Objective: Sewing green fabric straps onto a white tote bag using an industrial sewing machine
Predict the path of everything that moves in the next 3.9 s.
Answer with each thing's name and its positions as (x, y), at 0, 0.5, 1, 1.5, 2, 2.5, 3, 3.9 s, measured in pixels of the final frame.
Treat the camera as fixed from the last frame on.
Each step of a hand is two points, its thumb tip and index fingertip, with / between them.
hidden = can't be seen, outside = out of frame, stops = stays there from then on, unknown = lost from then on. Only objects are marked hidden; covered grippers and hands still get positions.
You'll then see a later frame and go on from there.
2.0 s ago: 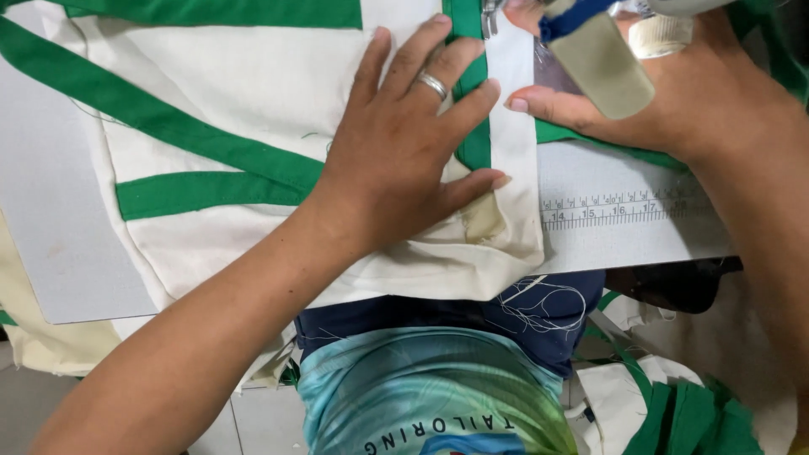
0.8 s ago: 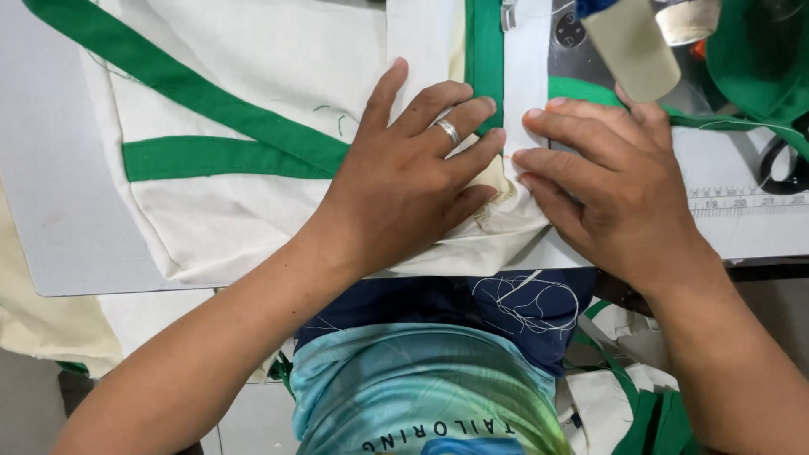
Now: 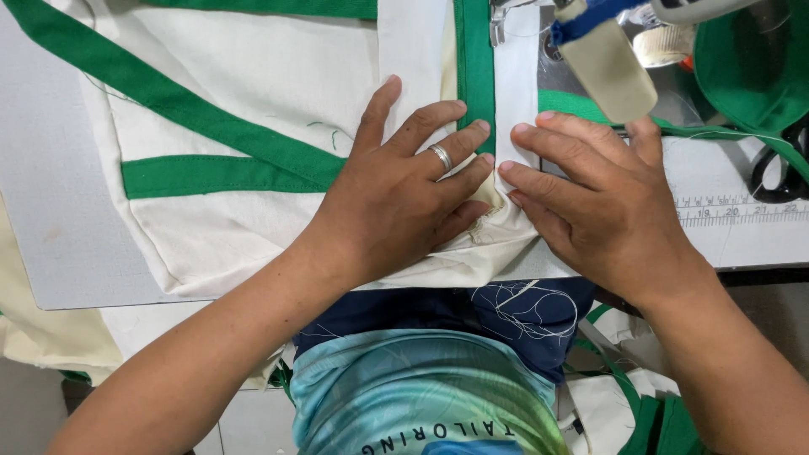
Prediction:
white tote bag with green straps: (306, 142) (299, 141) (292, 150) (298, 150) (298, 151) (296, 147) (291, 135) (291, 93)
left hand: (490, 197)/(483, 165) (476, 200)/(482, 147) (477, 203)/(471, 164) (479, 201)/(476, 170) (479, 199)/(482, 167) (475, 203)/(478, 169) (463, 207)/(483, 156) (465, 162)/(483, 98)
right hand: (511, 183)/(505, 176) (496, 189)/(521, 181) (524, 191)/(535, 206) (504, 197)/(510, 202) (505, 194)/(511, 209) (501, 219)/(492, 197) (503, 167)/(506, 93) (526, 120)/(515, 35)

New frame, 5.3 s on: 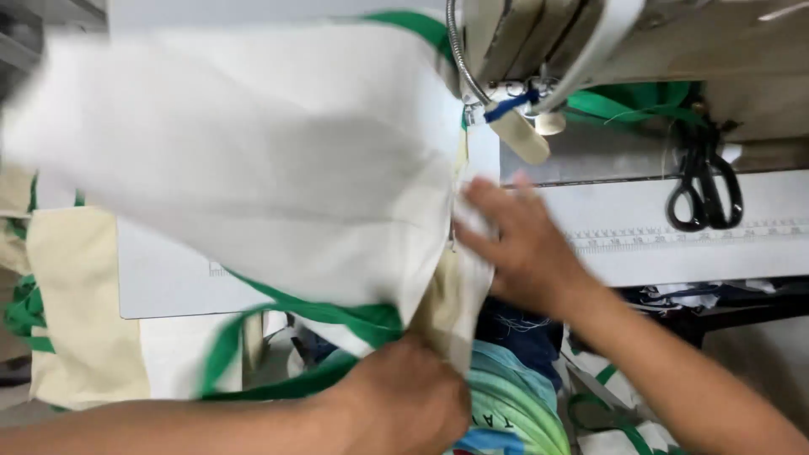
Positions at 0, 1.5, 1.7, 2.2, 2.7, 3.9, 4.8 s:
white tote bag with green straps: (284, 164) (282, 166) (283, 159) (278, 160) (271, 152) (293, 165) (306, 149)
black tailor's scissors: (702, 171) (702, 171) (702, 171) (687, 166) (661, 337) (524, 395) (491, 337)
left hand: (440, 418)/(420, 412) (440, 196)/(441, 148) (445, 185)/(421, 197) (463, 208)/(441, 158) (427, 173)/(417, 192) (424, 274)/(419, 276) (429, 297)/(431, 283)
right hand: (487, 253)/(451, 217) (461, 203)/(482, 216) (505, 195)/(507, 202) (680, 209)/(703, 192) (705, 395)/(684, 413) outside (564, 393)/(522, 427)

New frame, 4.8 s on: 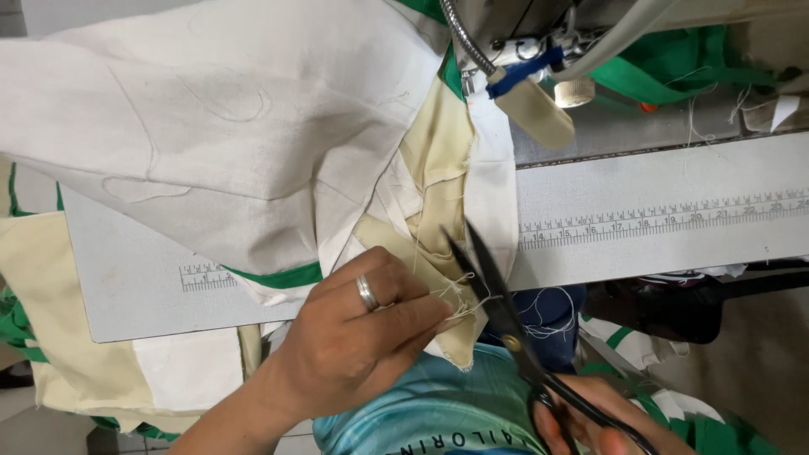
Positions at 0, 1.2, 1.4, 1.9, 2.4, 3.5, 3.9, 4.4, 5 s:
white tote bag with green straps: (278, 145) (281, 149) (278, 151) (285, 149) (287, 159) (291, 158) (298, 163) stops
black tailor's scissors: (516, 344) (703, 178) stops
left hand: (445, 319)/(447, 304) (458, 180)/(444, 190) (458, 173)/(443, 185) (453, 149)/(452, 173) (483, 155)/(467, 180) (456, 163)/(461, 159) (475, 210)/(477, 161) (494, 229)/(486, 169) (491, 229)/(482, 169)
right hand: (602, 405)/(551, 430) (484, 236)/(502, 232) (519, 225)/(523, 228) (521, 226)/(524, 206) (516, 232)/(514, 203) (490, 246)/(480, 208) (498, 257)/(491, 231) (522, 187)/(504, 161) (500, 185)/(491, 135)

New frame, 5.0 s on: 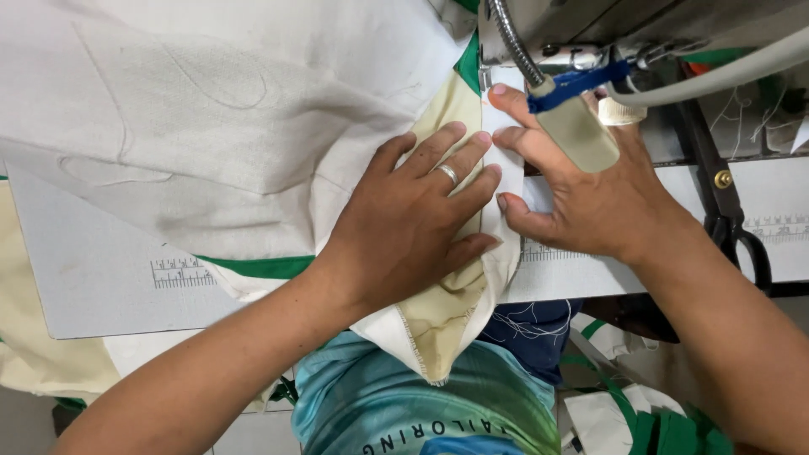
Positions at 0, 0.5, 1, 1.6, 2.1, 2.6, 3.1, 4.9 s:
white tote bag with green straps: (278, 152) (287, 140) (284, 132) (276, 136) (293, 143) (283, 147) (273, 139) (250, 147)
left hand: (494, 236)/(491, 171) (495, 223)/(489, 152) (496, 203)/(483, 128) (447, 354)/(459, 269) (475, 341)/(471, 303) (493, 207)/(488, 141) (495, 216)/(480, 132) unknown
right hand: (507, 187)/(502, 132) (508, 180)/(498, 112) (497, 171)/(496, 112) (494, 236)/(491, 198) (485, 234)/(487, 214) (499, 226)/(496, 195) (503, 174)/(496, 115) (436, 331)/(455, 312)

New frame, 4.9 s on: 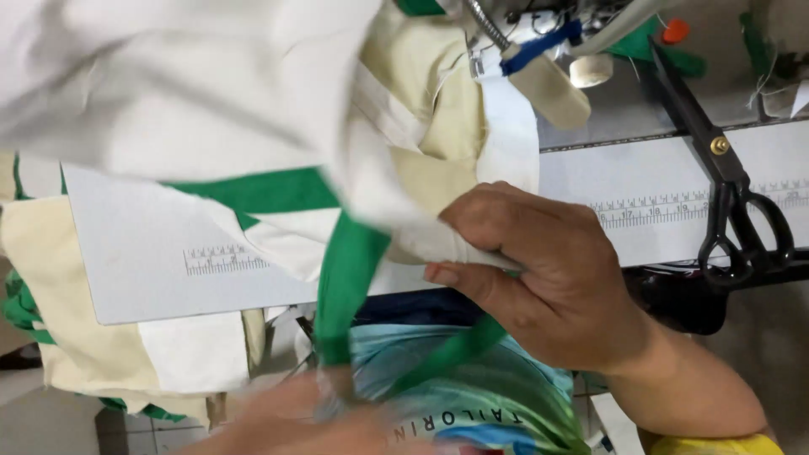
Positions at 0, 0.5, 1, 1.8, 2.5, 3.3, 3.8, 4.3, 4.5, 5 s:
white tote bag with green straps: (278, 114) (313, 96) (310, 121) (254, 192) (339, 238) (320, 195) (327, 195) (320, 198) stops
right hand: (438, 274)/(454, 259) (523, 190)/(502, 191) (456, 271)/(445, 265) outside/(383, 344) (670, 341)/(651, 326) (533, 178)/(538, 188) (509, 160)/(516, 183) (509, 188)/(495, 168) (503, 199)/(492, 171) (510, 185)/(502, 147)

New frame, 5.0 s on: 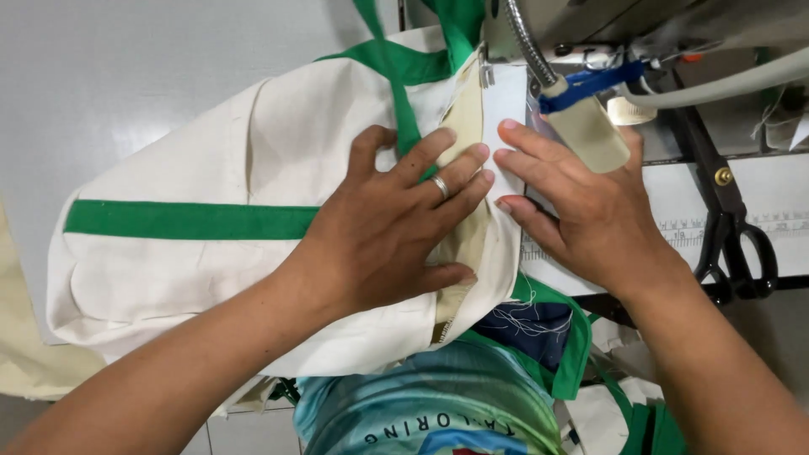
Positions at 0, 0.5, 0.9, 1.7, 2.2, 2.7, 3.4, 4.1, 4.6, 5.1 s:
white tote bag with green straps: (291, 209) (302, 204) (295, 220) (316, 232) (328, 244) (340, 255) (335, 257) (319, 250) stops
left hand: (469, 279)/(486, 178) (480, 251)/(482, 147) (477, 253)/(419, 134) (456, 266)/(473, 156) (466, 287)/(480, 233) (472, 280)/(482, 233) (478, 272)/(478, 231) (488, 179)/(474, 225) (483, 173)/(472, 213) (503, 220)/(475, 223)
right hand: (502, 202)/(496, 161) (508, 169)/(498, 132) (515, 186)/(491, 158) (445, 299)/(484, 300) (579, 244)/(559, 242) (497, 252)/(520, 252) (498, 252)/(512, 267) (504, 259)/(520, 281) (514, 262)/(528, 278) (505, 285)/(506, 277)

